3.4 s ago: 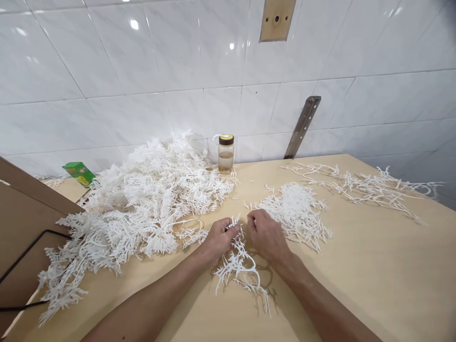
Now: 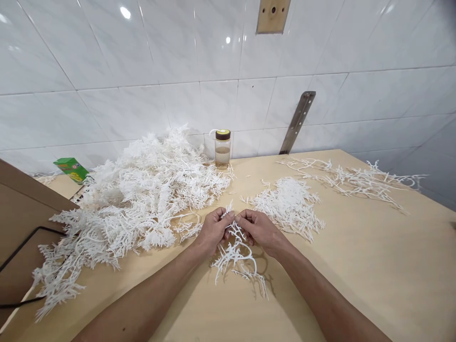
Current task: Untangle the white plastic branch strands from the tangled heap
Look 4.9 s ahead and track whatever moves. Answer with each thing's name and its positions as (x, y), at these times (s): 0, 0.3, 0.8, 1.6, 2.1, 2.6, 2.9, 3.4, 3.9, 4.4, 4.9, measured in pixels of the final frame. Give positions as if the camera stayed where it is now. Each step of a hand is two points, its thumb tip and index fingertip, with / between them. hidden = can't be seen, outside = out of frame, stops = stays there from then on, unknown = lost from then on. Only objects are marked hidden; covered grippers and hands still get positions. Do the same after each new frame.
white plastic branch, mostly bare: (239, 255) (239, 254) (240, 255) (238, 256) (236, 257) (238, 257) (238, 257) (236, 252) (238, 255) (246, 262) (236, 251)
right hand: (234, 217)/(240, 227) (235, 218)/(241, 226) (237, 220)/(239, 225) (239, 220)/(241, 229) (245, 216)/(243, 222) (239, 220)/(236, 223) (238, 220)/(237, 224) (240, 216)/(242, 222) (242, 221)/(242, 225) (242, 222)/(243, 229) (254, 210)/(253, 211)

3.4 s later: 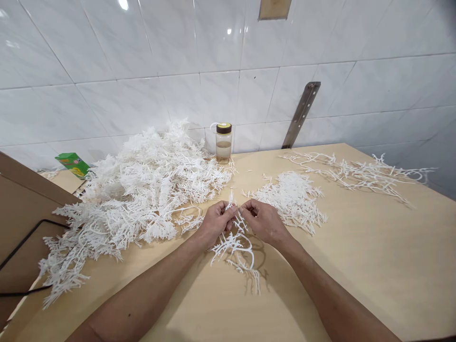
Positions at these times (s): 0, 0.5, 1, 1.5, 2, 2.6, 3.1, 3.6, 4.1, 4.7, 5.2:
white plastic branch, mostly bare: (237, 244) (239, 247) (246, 254) (237, 244) (238, 242) (239, 244) (237, 244) (234, 248) (233, 250) (228, 237) (226, 246)
left hand: (240, 206)/(235, 213) (240, 208)/(231, 218) (237, 213)/(232, 218) (238, 208)/(230, 216) (240, 207)/(232, 216) (243, 211)/(236, 216) (242, 212)/(233, 217) (246, 217)/(235, 214) (249, 220)/(239, 216) (237, 212)/(228, 217) (242, 220)/(244, 221)
right hand: (241, 209)/(243, 216) (243, 214)/(243, 219) (243, 215)/(244, 222) (255, 204)/(255, 205) (241, 212)/(239, 213) (241, 215)/(243, 221) (242, 219)/(245, 225) (272, 194)/(275, 193) (245, 211)/(246, 213) (243, 206)/(244, 208) (244, 205)/(244, 204)

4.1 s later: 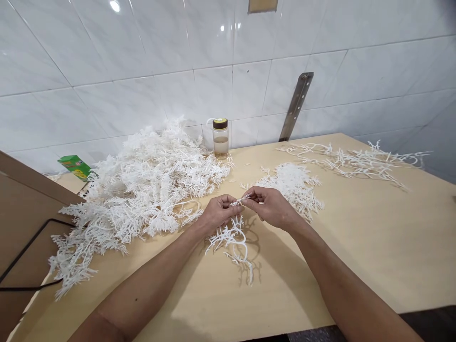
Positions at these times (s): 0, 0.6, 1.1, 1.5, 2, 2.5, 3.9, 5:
white plastic branch, mostly bare: (233, 238) (228, 226) (227, 235) (229, 236) (231, 240) (232, 239) (235, 246) (236, 243)
left hand: (247, 209)/(238, 207) (236, 202)/(227, 208) (240, 210)/(242, 211) (237, 202)/(235, 208) (241, 207)/(238, 211) (238, 203)/(236, 207) (239, 208)/(238, 212) (238, 207)/(237, 214)
right hand: (244, 201)/(244, 204) (241, 196)/(243, 199) (242, 195)/(242, 195) (248, 189)/(245, 191) (241, 197)/(244, 204) (243, 199)/(242, 198) (246, 203)/(245, 208) (263, 191)/(258, 192)

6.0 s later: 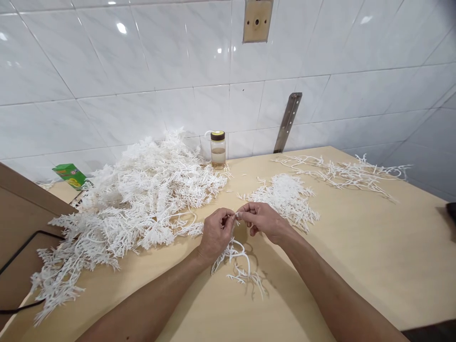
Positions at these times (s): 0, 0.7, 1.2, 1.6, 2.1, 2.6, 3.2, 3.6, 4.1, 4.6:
right hand: (237, 216)/(239, 218) (238, 216)/(239, 218) (241, 213)/(239, 217) (245, 208)/(245, 207) (240, 215)/(240, 220) (269, 196)/(267, 189) (231, 219)/(234, 213) (238, 212)/(236, 217) (240, 216)/(237, 220) (237, 212)/(235, 215)

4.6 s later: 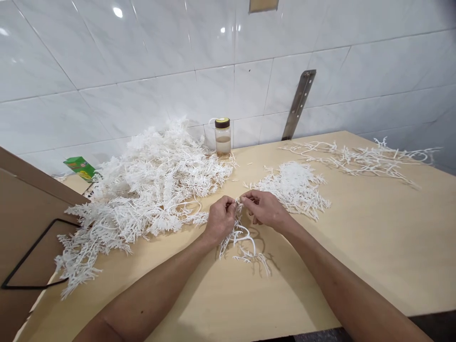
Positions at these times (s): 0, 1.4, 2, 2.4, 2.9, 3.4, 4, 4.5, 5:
right hand: (242, 200)/(240, 204) (271, 186)/(269, 186) (239, 203)/(238, 204) (243, 205)/(241, 207) (253, 198)/(252, 201) (284, 184)/(279, 179) (241, 201)/(241, 206) (243, 201)/(242, 204) (266, 185)/(265, 186)

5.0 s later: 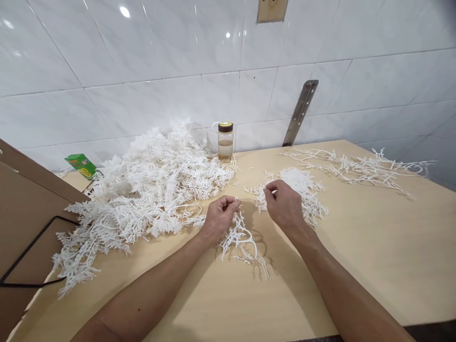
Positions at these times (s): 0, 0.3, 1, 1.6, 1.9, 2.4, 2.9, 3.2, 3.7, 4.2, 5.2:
white plastic branch, mostly bare: (242, 238) (243, 226) (250, 203) (239, 189) (258, 180) (391, 164) (391, 164) (391, 164) (391, 164) (391, 164) hidden
white plastic branch with leafy tufts: (192, 216) (192, 216) (192, 216) (192, 216) (192, 216) (192, 216) (191, 219) (213, 206) (242, 188) (284, 196) (316, 178)
left hand: (241, 202)/(238, 204) (235, 196)/(231, 194) (248, 208)/(243, 197) (239, 198)/(236, 204) (237, 194)/(239, 195) (264, 238)/(267, 241) (186, 206)/(190, 203) (184, 196)/(184, 198) (196, 188)/(193, 199) (201, 214)/(202, 204) (172, 208)/(192, 192)
right hand: (267, 190)/(266, 191) (261, 190)/(261, 195) (255, 191)/(256, 196) (244, 203)/(245, 214) (263, 185)/(265, 197) (285, 174)/(286, 171) (211, 232)/(208, 222) (234, 203)/(233, 205) (270, 173)/(269, 181) (323, 167)/(318, 166) unknown

